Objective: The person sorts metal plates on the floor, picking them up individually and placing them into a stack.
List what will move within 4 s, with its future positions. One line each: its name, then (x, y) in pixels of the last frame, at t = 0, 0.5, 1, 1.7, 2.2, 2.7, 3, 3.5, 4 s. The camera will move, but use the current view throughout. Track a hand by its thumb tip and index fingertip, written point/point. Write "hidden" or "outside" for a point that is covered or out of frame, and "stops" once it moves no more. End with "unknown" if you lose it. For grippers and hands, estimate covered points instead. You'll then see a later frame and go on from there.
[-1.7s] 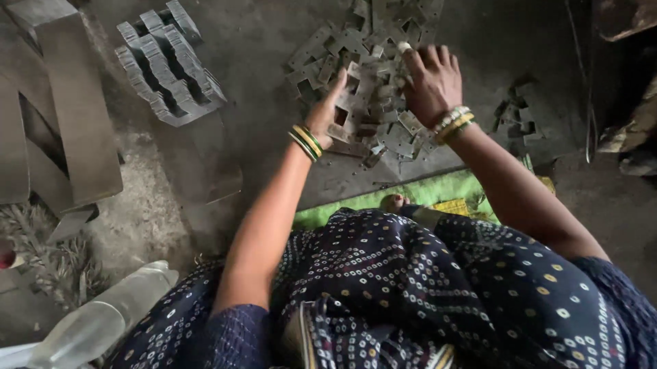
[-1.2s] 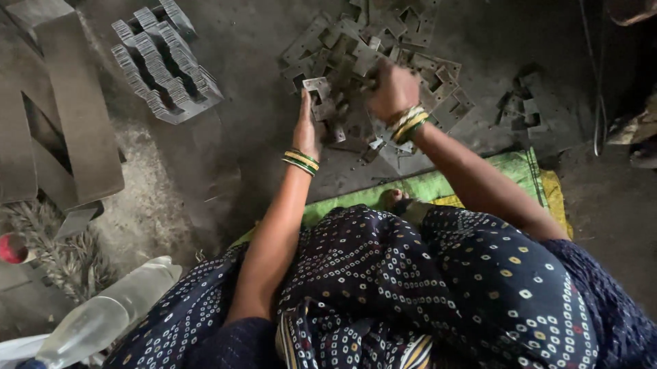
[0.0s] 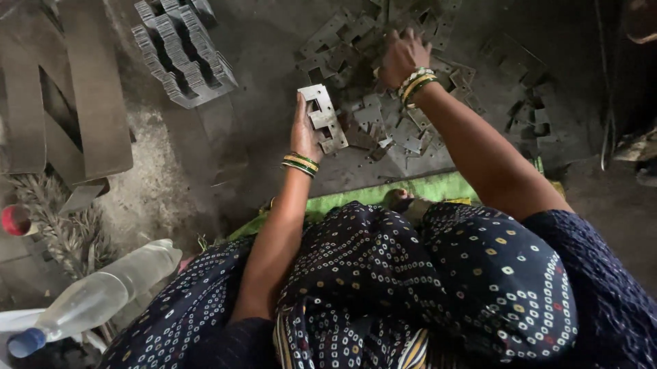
stack of notched metal plates: (323, 118) (324, 120) (334, 112) (328, 117) (337, 126) (326, 123) (329, 120) (324, 126) (333, 127)
left hand: (298, 97)/(320, 91) (300, 97)/(319, 92) (306, 98)/(320, 93) (316, 110)/(324, 110) (306, 103)/(316, 99) (296, 113)/(298, 102) (284, 106)/(298, 105) (288, 104)/(323, 99) (292, 105)/(318, 104)
right hand: (386, 63)/(392, 29) (395, 61)/(408, 25) (380, 105)/(395, 75) (368, 124)/(388, 89) (377, 101)/(369, 79) (377, 75)/(386, 61) (377, 127)/(381, 108) (402, 116)/(389, 105) (378, 100)/(372, 87)

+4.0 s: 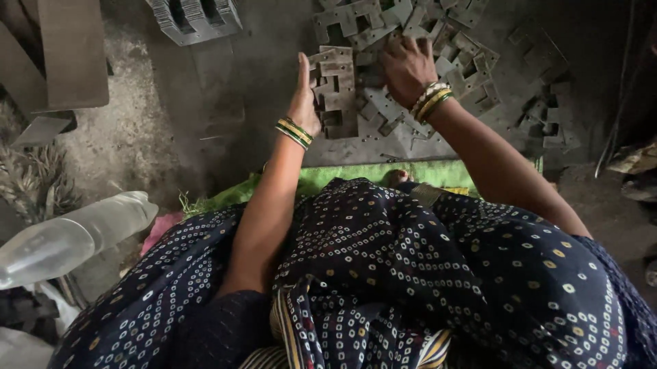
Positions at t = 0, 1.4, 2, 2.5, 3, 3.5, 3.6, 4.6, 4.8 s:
stack of notched metal plates: (336, 92) (321, 87) (331, 86) (332, 91) (353, 94) (357, 97) (359, 94) (365, 98) (366, 97)
left hand: (298, 58)/(322, 64) (312, 67)/(322, 65) (303, 64)/(318, 57) (304, 61)/(307, 54) (324, 61)/(328, 57) (343, 69)/(350, 66) (344, 69)/(357, 78) (353, 76)/(358, 67) (354, 77)/(358, 74)
right hand: (389, 72)/(385, 57) (375, 104)/(371, 84) (384, 92)/(387, 76) (384, 113)/(384, 102) (464, 86)/(448, 71) (451, 68)/(433, 69) (437, 69)/(422, 58) (413, 104)/(430, 77) (412, 125)/(423, 90)

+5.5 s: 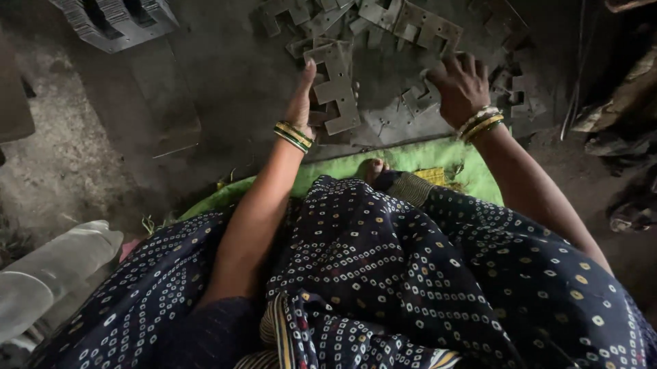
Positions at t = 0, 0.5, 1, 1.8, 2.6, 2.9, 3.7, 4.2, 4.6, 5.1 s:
stack of notched metal plates: (334, 89) (300, 66) (307, 77) (343, 103) (336, 103) (331, 95) (312, 85) (315, 91) (310, 87) (305, 94)
brownish notched metal plate: (427, 29) (427, 29) (427, 29) (425, 12) (489, 25) hidden hidden hidden hidden hidden
left hand: (308, 66)/(332, 66) (264, 46)/(282, 43) (276, 56)/(305, 53) (337, 90)/(347, 87) (324, 94)/(336, 94) (321, 79)/(332, 80) (302, 74)/(309, 68) (306, 88)/(316, 87) (284, 71)/(300, 65) (284, 84)/(293, 74)
right hand: (448, 90)/(427, 72) (379, 120)/(381, 117) (447, 96)/(454, 89) (430, 42)/outside (502, 27)/(516, 11) (471, 29)/(484, 17) (395, 38)/(394, 11) (372, 4)/outside (366, 5)/outside outside

